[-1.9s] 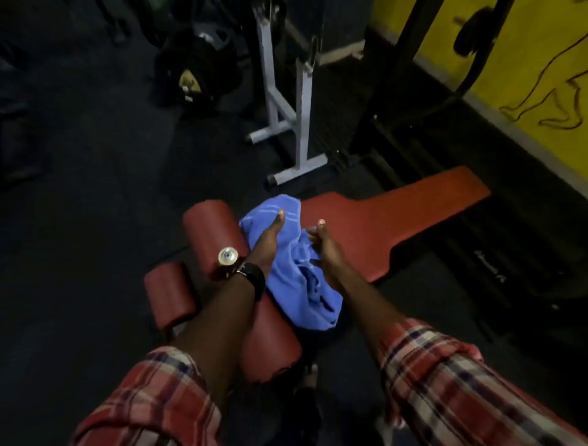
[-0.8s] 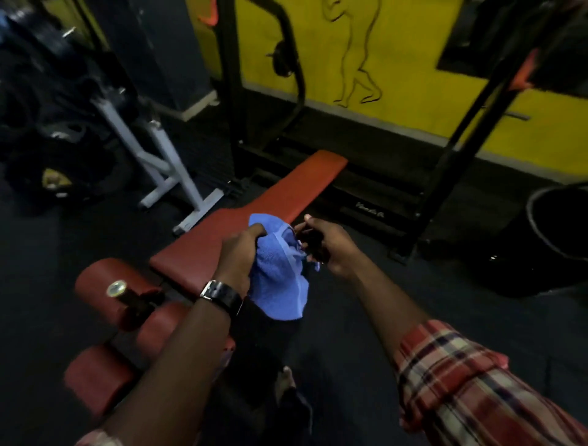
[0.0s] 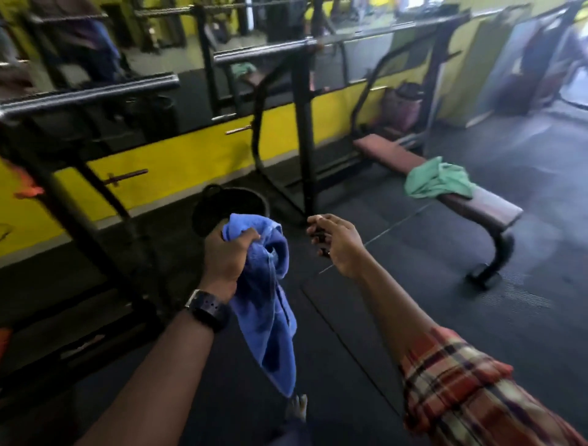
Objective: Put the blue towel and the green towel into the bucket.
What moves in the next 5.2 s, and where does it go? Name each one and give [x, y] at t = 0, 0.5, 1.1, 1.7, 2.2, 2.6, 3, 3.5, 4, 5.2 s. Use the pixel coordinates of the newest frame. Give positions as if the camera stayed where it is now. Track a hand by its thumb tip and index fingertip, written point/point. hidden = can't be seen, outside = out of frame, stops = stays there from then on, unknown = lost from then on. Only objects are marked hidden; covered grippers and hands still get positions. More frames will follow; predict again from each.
dark blue towel: [262, 285] [354, 190] [420, 148] [420, 130] [413, 134] [413, 132] [408, 120] [381, 100] [321, 118] [215, 163]
green towel: [438, 178] [438, 178] [438, 178] [438, 178] [441, 187] [441, 176] [410, 142] [349, 129] [276, 142] [226, 198]
left hand: [255, 234]/[251, 235] [361, 161]/[352, 151] [425, 125]/[420, 119] [420, 123]/[417, 119] [410, 132]/[407, 128] [407, 128]/[403, 124] [411, 113]/[399, 110] [373, 84]/[375, 82] [294, 80]/[292, 75] [200, 154]/[195, 152]
right hand: [317, 220]/[309, 223] [423, 166]/[417, 164] [453, 137]/[450, 135] [446, 144]/[442, 147] [428, 163]/[434, 169] [428, 136]/[430, 139] [415, 96]/[416, 94] [373, 84]/[373, 80] [304, 94]/[299, 94] [216, 138]/[211, 135]

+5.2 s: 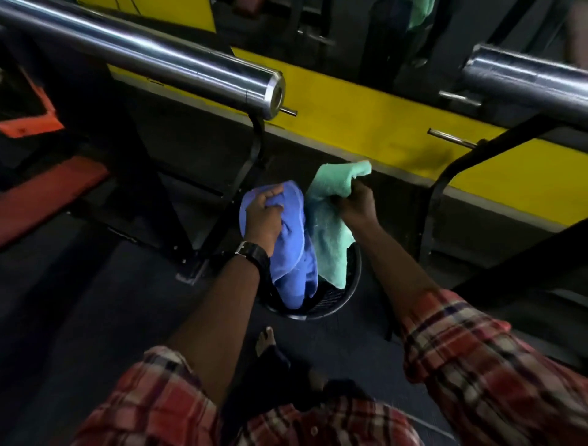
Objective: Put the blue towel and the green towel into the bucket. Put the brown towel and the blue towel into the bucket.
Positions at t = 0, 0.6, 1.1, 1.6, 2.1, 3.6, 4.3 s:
dark blue towel: [287, 241] [285, 273] [285, 273] hidden hidden hidden hidden
green towel: [331, 221] [306, 287] [306, 287] hidden hidden hidden hidden
left hand: [278, 211]/[280, 197] [245, 189]/[244, 177] outside unknown
right hand: [335, 199]/[335, 185] [273, 183]/[270, 180] outside unknown

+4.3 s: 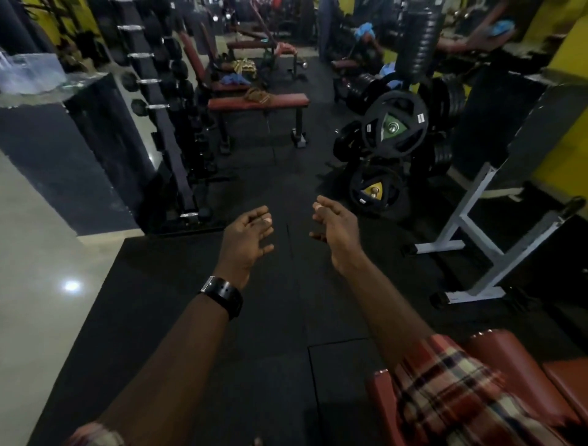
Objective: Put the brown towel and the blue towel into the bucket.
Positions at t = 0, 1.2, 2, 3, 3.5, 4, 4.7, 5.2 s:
brown towel: [259, 96] [259, 96] [259, 96] [259, 96] [259, 96] [261, 94] [303, 68] [334, 51]
left hand: [267, 219]/[268, 209] [253, 78]/[255, 75] [270, 58]/[271, 55] [272, 55]/[274, 57] [272, 64]/[273, 67] [272, 83]/[270, 90] [306, 54]/[307, 55] [335, 39]/[335, 39]
right hand: [317, 205]/[316, 198] [279, 81]/[283, 81] [291, 59]/[292, 59] [286, 56]/[286, 58] [283, 60]/[282, 61] [287, 72]/[286, 71] [315, 59]/[313, 56] [339, 51]/[338, 49]

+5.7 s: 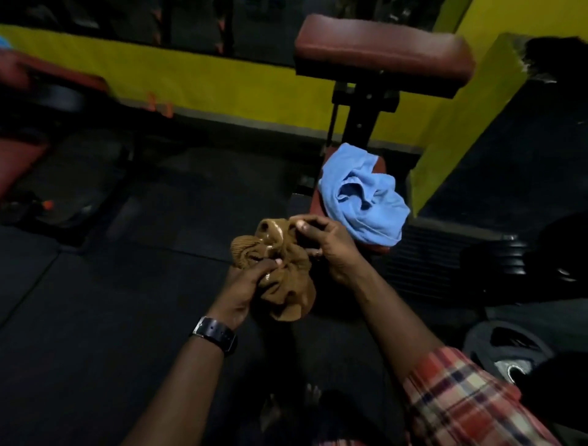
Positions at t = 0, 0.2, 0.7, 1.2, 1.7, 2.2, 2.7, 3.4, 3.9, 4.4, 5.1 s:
brown towel: [277, 267] [265, 233] [281, 204] [297, 185] [385, 220] outside outside hidden hidden hidden hidden
light blue towel: [362, 195] [362, 195] [360, 191] [361, 179] [463, 274] outside hidden hidden hidden hidden hidden
left hand: [280, 263]/[280, 254] [272, 226]/[270, 219] [290, 179]/[291, 177] [301, 167]/[306, 168] [408, 205]/[407, 214] outside unknown
right hand: [295, 227]/[290, 222] [351, 201]/[348, 197] [340, 209]/[370, 193] [369, 183]/[373, 183] [523, 288]/[520, 277] outside unknown

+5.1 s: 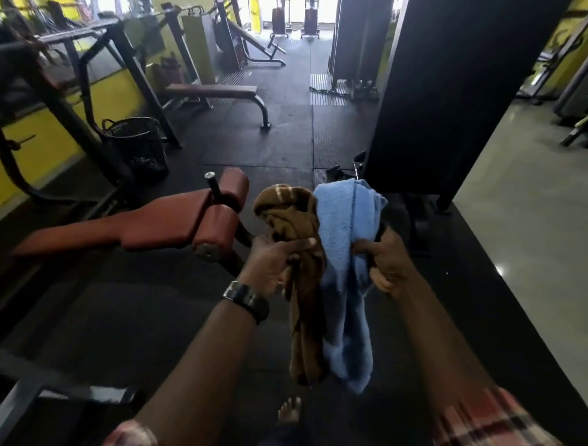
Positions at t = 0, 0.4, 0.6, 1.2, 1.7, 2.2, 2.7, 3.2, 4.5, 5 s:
brown towel: [299, 267] [314, 183] [317, 163] [301, 146] [271, 110] [237, 98] [195, 95] [149, 78] [134, 107] [134, 107]
light blue towel: [349, 267] [352, 182] [351, 161] [331, 126] [292, 94] [251, 75] [208, 70] [167, 54] [123, 81] [140, 81]
left hand: [314, 247]/[308, 235] [330, 138]/[326, 138] [334, 119]/[329, 122] [303, 92]/[298, 101] [268, 70]/[270, 74] [239, 61]/[229, 64] [186, 60]/[184, 61] [134, 48]/[133, 47] [112, 75]/[110, 78] [117, 71]/[115, 74]
right hand: [348, 247]/[357, 220] [361, 158]/[364, 141] [362, 132]/[361, 120] [332, 95]/[334, 90] [294, 72]/[295, 68] [248, 64]/[248, 60] [204, 55]/[203, 52] [164, 43]/[164, 42] [120, 76]/[118, 74] [120, 73]/[118, 72]

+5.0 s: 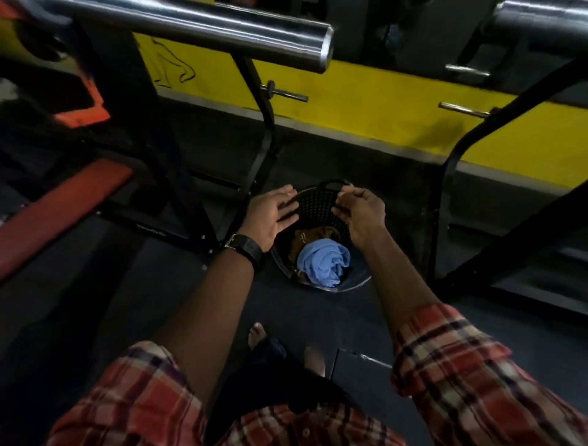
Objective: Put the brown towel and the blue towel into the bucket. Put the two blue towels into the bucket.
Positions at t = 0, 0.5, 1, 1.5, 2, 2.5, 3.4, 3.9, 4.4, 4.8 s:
left hand: [289, 197]/[295, 191] [53, 230]/[65, 214] outside unknown
right hand: [340, 198]/[341, 192] [125, 198]/[107, 202] outside outside unknown

